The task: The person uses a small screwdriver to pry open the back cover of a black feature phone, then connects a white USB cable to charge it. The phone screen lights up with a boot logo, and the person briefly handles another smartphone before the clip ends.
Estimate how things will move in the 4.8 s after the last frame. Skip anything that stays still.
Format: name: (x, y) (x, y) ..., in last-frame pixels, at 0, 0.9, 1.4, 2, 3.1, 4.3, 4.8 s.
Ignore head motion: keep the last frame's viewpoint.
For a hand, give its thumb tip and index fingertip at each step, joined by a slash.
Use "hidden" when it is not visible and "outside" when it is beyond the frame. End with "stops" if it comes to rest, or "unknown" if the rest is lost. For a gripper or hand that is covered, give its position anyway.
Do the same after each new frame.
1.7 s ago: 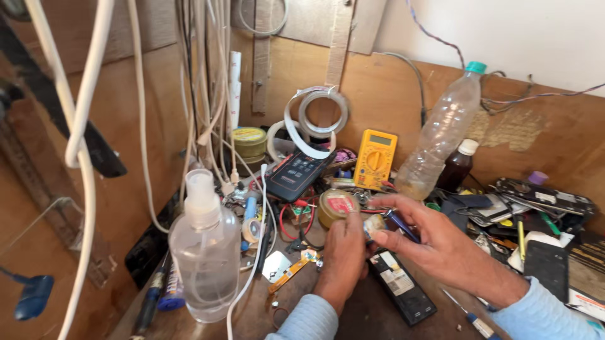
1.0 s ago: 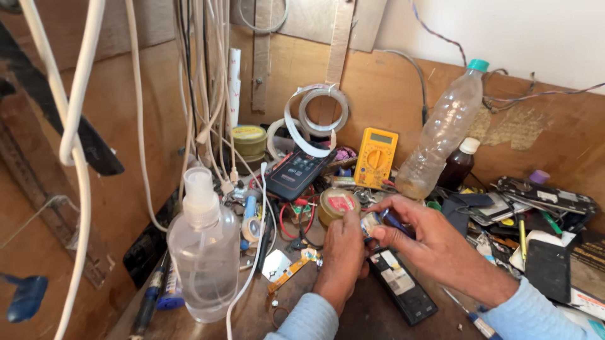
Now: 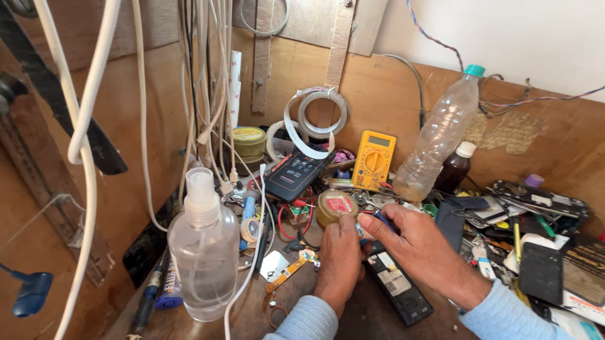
black feature phone: (397, 284) (397, 284) (361, 326) (412, 328) outside outside outside
small blue screwdriver: (385, 221) (391, 238) (391, 312) (452, 336) outside (461, 330) (468, 294)
small yellow and blue spool: (362, 229) (370, 237) (372, 253) stops
left hand: (343, 216)/(361, 239) (303, 233)/(338, 254) (302, 244)/(324, 260) (389, 291)/(389, 269) (401, 314)/(409, 325) (410, 325)/(413, 327) (422, 330)/(425, 322)
right hand: (365, 222)/(384, 237) (363, 249)/(382, 234) (358, 334)/(388, 304) outside/(447, 288) outside (435, 338)/(452, 335) (444, 304)/(441, 303)

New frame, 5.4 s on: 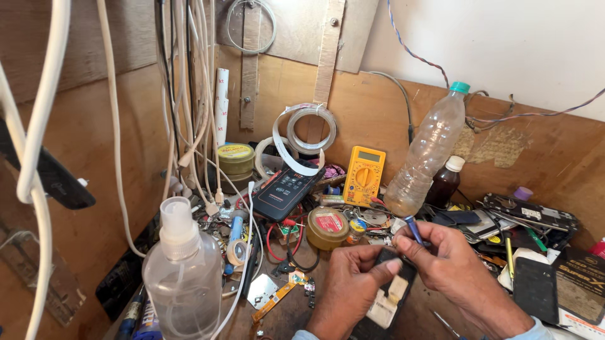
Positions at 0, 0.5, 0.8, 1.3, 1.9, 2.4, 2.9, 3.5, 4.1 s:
black feature phone: (388, 298) (382, 289) (382, 289) (376, 288) (372, 287) (371, 288) (372, 290) (373, 292) (366, 293)
small blue screwdriver: (415, 231) (438, 242) (427, 240) (412, 236) (432, 225) (429, 233) (425, 241) (418, 239) (406, 225)
left hand: (398, 263)/(401, 256) (391, 251)/(395, 243) (384, 248)/(385, 243) (380, 246)/(383, 237) (375, 245)/(377, 236) (373, 250)/(371, 237) (376, 251)/(374, 238) (377, 251)/(376, 239) (371, 252)/(370, 240)
right hand: (399, 241)/(392, 242) (419, 247)/(414, 252) (407, 244)/(401, 243) (394, 241)/(391, 244) (421, 229)/(409, 222) (429, 233)/(437, 220) (427, 241)/(436, 220) (418, 239)/(426, 222) (391, 224)/(410, 213)

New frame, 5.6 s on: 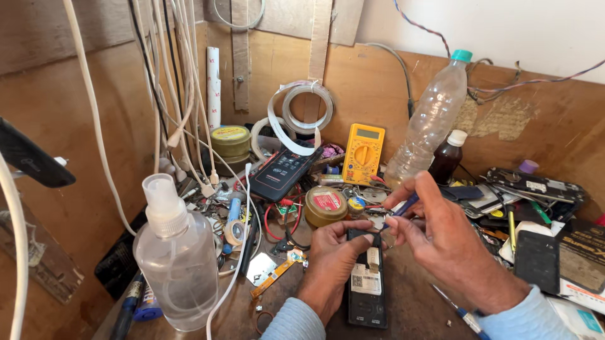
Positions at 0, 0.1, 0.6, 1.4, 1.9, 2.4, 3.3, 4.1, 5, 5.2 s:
black feature phone: (366, 279) (365, 280) (366, 279) (363, 277) (359, 276) (349, 272) (368, 262) (373, 261) (377, 264) (378, 264)
small blue screwdriver: (401, 209) (400, 209) (406, 208) (395, 205) (388, 204) (385, 201) (440, 243) (432, 239) (413, 242) (413, 241)
left hand: (370, 237)/(370, 225) (371, 237)/(371, 225) (372, 236)/(370, 223) (369, 235)/(367, 224) (365, 235)/(364, 223) (355, 232)/(355, 219) (359, 221)/(359, 230) (359, 234)/(349, 228) (358, 241)/(350, 228) (360, 241)/(350, 228)
right hand: (387, 219)/(397, 198) (387, 220)/(398, 204) (393, 212)/(412, 196) (382, 214)/(391, 192) (372, 211)/(385, 197) (371, 209)/(386, 197) (421, 247)/(432, 248) (416, 241)/(427, 243) (395, 253)/(412, 255) (397, 250)/(411, 248)

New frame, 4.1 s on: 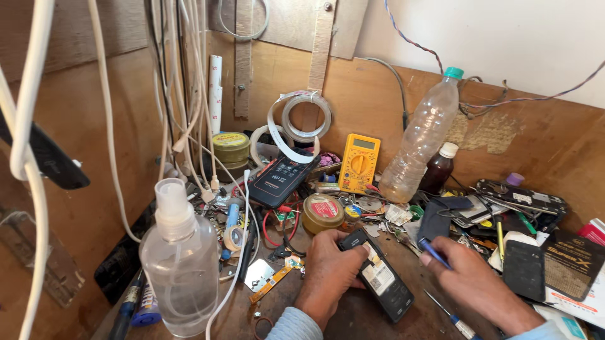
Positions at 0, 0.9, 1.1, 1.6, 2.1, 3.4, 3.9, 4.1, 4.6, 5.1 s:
small blue screwdriver: (434, 253) (415, 256) (415, 255) (404, 239) (395, 243) (395, 239) (390, 244) (392, 241) (422, 225) (406, 233)
right hand: (418, 255)/(429, 258) (397, 267)/(414, 268) (400, 264)/(413, 262) (387, 246)/(387, 254) (375, 247)/(382, 259) (375, 246)/(379, 258) (371, 249)/(377, 258) (373, 245)/(371, 248) (412, 223)/(405, 219) (405, 232)/(412, 211)

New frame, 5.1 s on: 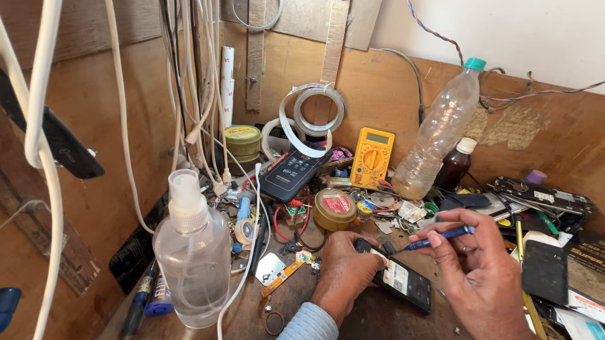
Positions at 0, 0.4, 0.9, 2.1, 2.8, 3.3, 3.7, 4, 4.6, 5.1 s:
black feature phone: (395, 276) (389, 266) (387, 263) (385, 262) stops
small blue screwdriver: (435, 239) (432, 236) (421, 233) (418, 233) (416, 233) (410, 230) (406, 225) (403, 223) (401, 219) (397, 216)
left hand: (381, 262)/(374, 246) (375, 254)/(366, 240) (373, 254)/(362, 239) (372, 254)/(361, 239) (371, 253)/(360, 239) (371, 254)/(360, 239) (370, 253)/(359, 239) (369, 253)/(358, 239) stops
right hand: (434, 238)/(442, 216) (432, 235)/(442, 214) (421, 233)/(429, 211) (420, 233)/(428, 212) (417, 233)/(424, 214) (400, 226)/(410, 219) (395, 225)/(413, 218) (391, 223)/(410, 218) (385, 220)/(403, 212) (383, 225)/(394, 208)

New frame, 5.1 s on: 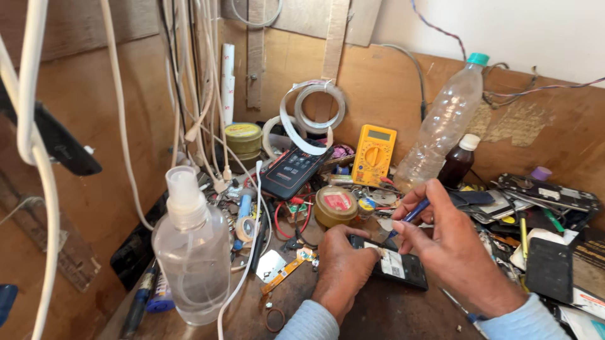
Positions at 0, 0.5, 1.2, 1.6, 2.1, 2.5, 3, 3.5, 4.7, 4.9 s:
black feature phone: (390, 263) (389, 262) (389, 262) (388, 262) (389, 261) (388, 259) (390, 264) (390, 248) (376, 246) (377, 245)
small blue screwdriver: (408, 216) (408, 218) (406, 216) (407, 215) (406, 212) (407, 211) (443, 217) (496, 221) (445, 260) (443, 259)
left hand: (378, 251)/(363, 236) (378, 252)/(364, 238) (378, 253)/(363, 238) (377, 252)/(363, 237) (376, 251)/(362, 236) (373, 251)/(362, 237) (380, 254)/(369, 238) (379, 241)/(376, 230) stops
right hand: (394, 226)/(405, 208) (393, 220)/(413, 209) (392, 221)/(405, 208) (390, 220)/(403, 209) (390, 218)/(402, 202) (388, 214)/(407, 205) (424, 219)/(442, 201) (483, 220)/(482, 215) (422, 271)/(436, 270) (424, 268)/(438, 268)

